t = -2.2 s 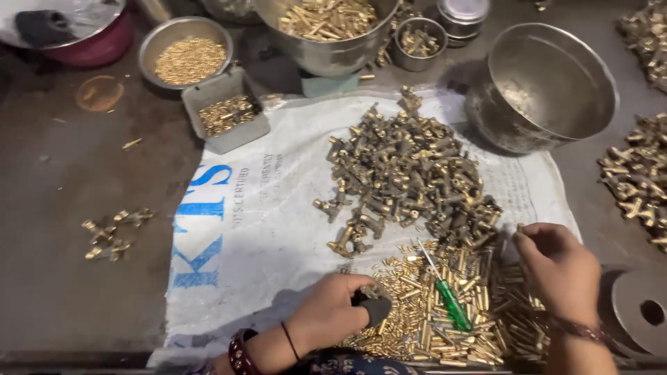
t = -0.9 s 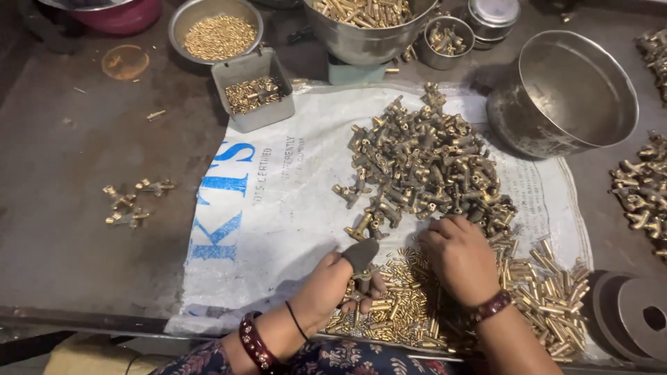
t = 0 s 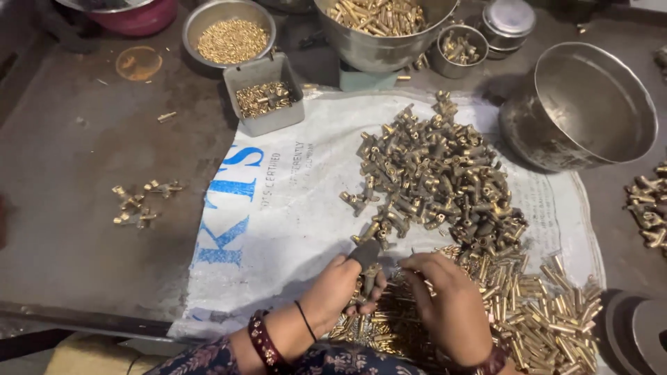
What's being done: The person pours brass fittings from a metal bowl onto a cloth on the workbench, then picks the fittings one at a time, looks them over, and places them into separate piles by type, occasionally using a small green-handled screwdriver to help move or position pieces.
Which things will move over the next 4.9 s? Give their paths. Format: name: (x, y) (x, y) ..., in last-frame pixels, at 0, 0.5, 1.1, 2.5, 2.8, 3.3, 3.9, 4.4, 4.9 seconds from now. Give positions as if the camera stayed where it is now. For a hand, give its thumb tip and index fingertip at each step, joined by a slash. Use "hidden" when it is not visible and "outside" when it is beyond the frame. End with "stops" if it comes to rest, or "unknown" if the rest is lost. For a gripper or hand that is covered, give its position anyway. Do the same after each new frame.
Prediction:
brass valve fitting: (368, 281) (369, 303) (373, 295) (163, 248) stops
brass valve fitting: hidden hidden hidden (370, 285) (386, 298) (387, 275) (386, 281) (390, 279) (367, 276)
left hand: (366, 254)/(380, 278) (376, 266)/(384, 290) (357, 271)/(361, 281) (363, 299)/(379, 273) (376, 313)/(394, 286) (385, 298)/(400, 278) (383, 300)/(400, 285) (387, 300)/(397, 293) (374, 262)/(384, 277)
right hand: (407, 272)/(406, 261) (384, 302)/(390, 291) (394, 300)/(402, 289) (407, 284)/(408, 268) (412, 305)/(406, 289) (465, 271)/(465, 257) (432, 272)/(430, 251) (409, 279)/(406, 265) (426, 250)/(423, 240)

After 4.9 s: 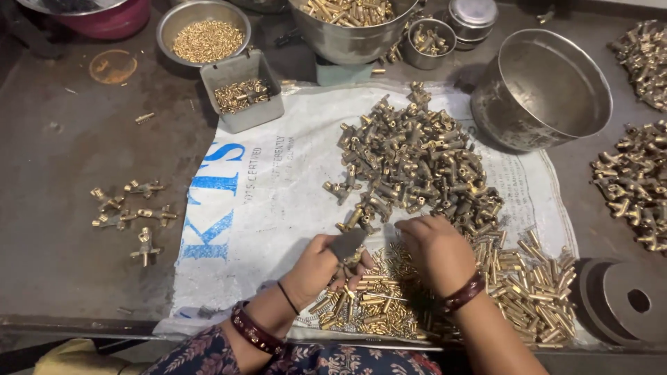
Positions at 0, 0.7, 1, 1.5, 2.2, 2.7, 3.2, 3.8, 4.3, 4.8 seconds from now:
brass valve fitting: (352, 262) (350, 265) (356, 270) (362, 250) (364, 257) (368, 268) (357, 248) (374, 269) (381, 270) (353, 269)
left hand: (359, 249)/(370, 263) (351, 236)/(363, 258) (357, 244)/(365, 268) (353, 243)/(368, 238) (369, 266)/(386, 244) (375, 284)/(380, 269) (366, 267)/(382, 253) (368, 287)/(386, 271) (377, 294)/(387, 282) (367, 249)/(371, 269)
right hand: (409, 235)/(405, 226) (368, 261)/(370, 250) (371, 267)/(377, 257) (384, 222)/(386, 207) (413, 226)/(414, 216) (380, 265)/(381, 255) (439, 239)/(438, 235) (416, 260)/(411, 250) (399, 263)/(394, 260) (417, 239)/(418, 230)

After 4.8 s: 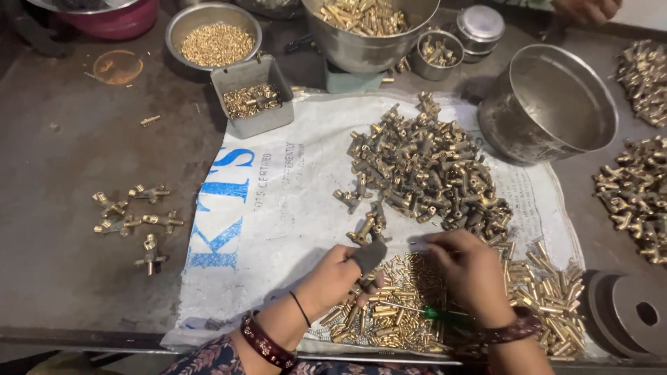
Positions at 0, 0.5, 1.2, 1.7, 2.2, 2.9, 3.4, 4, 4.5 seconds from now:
brass valve fitting: (361, 233) (363, 229) (366, 224) (357, 244) (371, 270) (384, 272) (389, 274) (365, 247) (383, 278)
left hand: (380, 259)/(384, 279) (358, 242)/(370, 261) (373, 249)/(379, 264) (376, 260)/(373, 237) (373, 282)/(382, 237) (385, 287)/(394, 271) (384, 290)/(401, 273) (365, 263)/(382, 251) (375, 294)/(391, 281)
right hand: (429, 249)/(430, 240) (388, 272)/(389, 261) (383, 219)/(383, 208) (402, 269)/(405, 259) (390, 279)/(389, 260) (394, 219)/(387, 210) (405, 281)/(406, 269) (389, 289)/(393, 281) (416, 279)/(406, 265)

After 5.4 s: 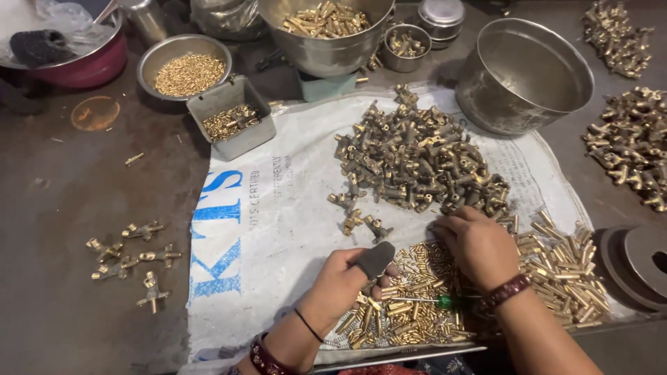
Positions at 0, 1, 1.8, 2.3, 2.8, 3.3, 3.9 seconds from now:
brass valve fitting: (377, 228) (377, 228) (374, 226) (363, 240) (368, 246) (380, 262) (375, 261)
left hand: (382, 262)/(393, 272) (367, 248)/(377, 261) (363, 249)/(376, 246) (377, 258)/(386, 237) (376, 262)/(387, 244) (390, 277)/(400, 263) (385, 278)/(397, 269)
right hand: (441, 229)/(441, 222) (385, 280)/(389, 270) (389, 241)/(385, 228) (405, 264)/(408, 252) (430, 255)/(430, 244) (423, 260)/(416, 246) (404, 268)/(399, 253)

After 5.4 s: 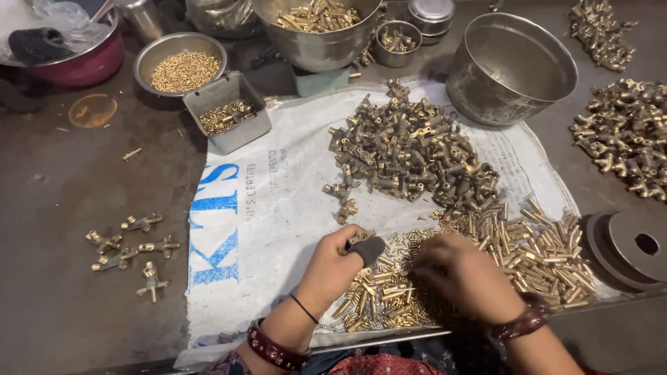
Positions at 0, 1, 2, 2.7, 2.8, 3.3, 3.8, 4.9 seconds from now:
brass valve fitting: (360, 239) (385, 268) (365, 265) (360, 264) (362, 266) (369, 272) hidden (183, 222)
left hand: (375, 251)/(379, 244) (398, 285)/(400, 268) (370, 234)/(384, 252) (357, 234)/(370, 243) (361, 236)/(373, 246) (367, 239)/(380, 250) (202, 203)/(200, 199) (393, 252)/(394, 214)
right hand: (421, 262)/(416, 251) (410, 255)/(414, 254) (430, 222)/(431, 215) (378, 257)/(377, 246) (378, 258)/(379, 247) (393, 258)/(400, 249) (485, 225)/(491, 213) (423, 231)/(420, 218)

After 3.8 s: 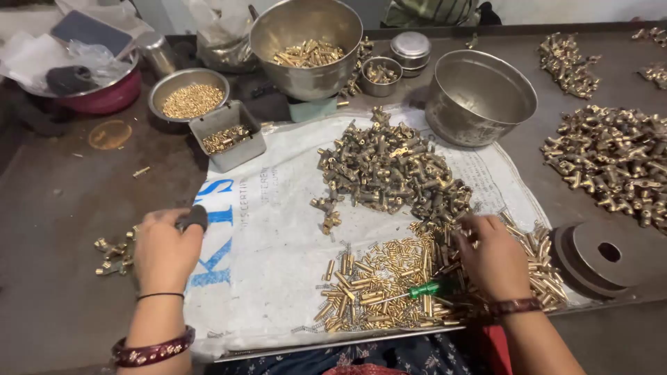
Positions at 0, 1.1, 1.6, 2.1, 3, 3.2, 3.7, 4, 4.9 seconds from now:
brass valve fitting: hidden (375, 244) (378, 249) (372, 244) (384, 254) (385, 248) (382, 253) (369, 269) (362, 252)
left hand: (199, 212)/(198, 209) (370, 258)/(372, 224) (380, 268)/(384, 252) (375, 262)/(386, 246) (388, 270)/(390, 259) (383, 269)/(387, 256) (383, 273)/(392, 265) (377, 257)/(386, 266) (358, 230)/(369, 255)
right hand: (455, 234)/(461, 223) (397, 239)/(394, 227) (398, 251)/(398, 234) (406, 244)/(403, 233) (406, 245)/(401, 233) (406, 243)/(402, 231) (398, 250)/(399, 237) (392, 251)/(388, 234) (386, 244)/(387, 237)

